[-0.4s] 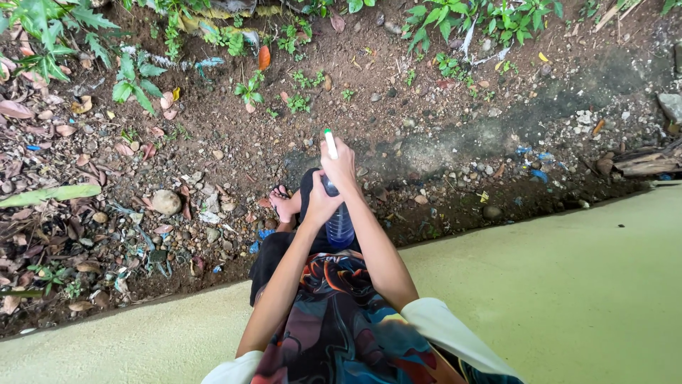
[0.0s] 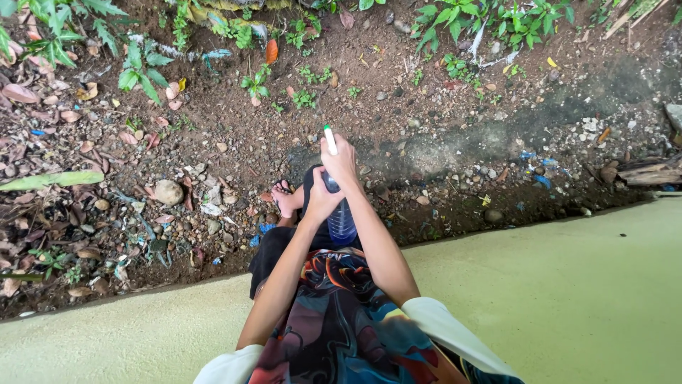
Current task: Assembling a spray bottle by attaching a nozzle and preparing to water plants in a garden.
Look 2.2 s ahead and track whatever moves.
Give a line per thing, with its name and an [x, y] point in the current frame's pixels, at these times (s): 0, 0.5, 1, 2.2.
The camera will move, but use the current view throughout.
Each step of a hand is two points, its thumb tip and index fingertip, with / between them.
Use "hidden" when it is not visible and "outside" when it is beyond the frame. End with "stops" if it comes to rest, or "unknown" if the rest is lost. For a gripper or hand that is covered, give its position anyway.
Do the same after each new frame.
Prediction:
left hand: [352, 186]/[329, 166] [341, 190]/[315, 175] [341, 189]/[318, 174] [341, 183]/[321, 171]
right hand: [323, 137]/[328, 142] [300, 149]/[303, 145] stops

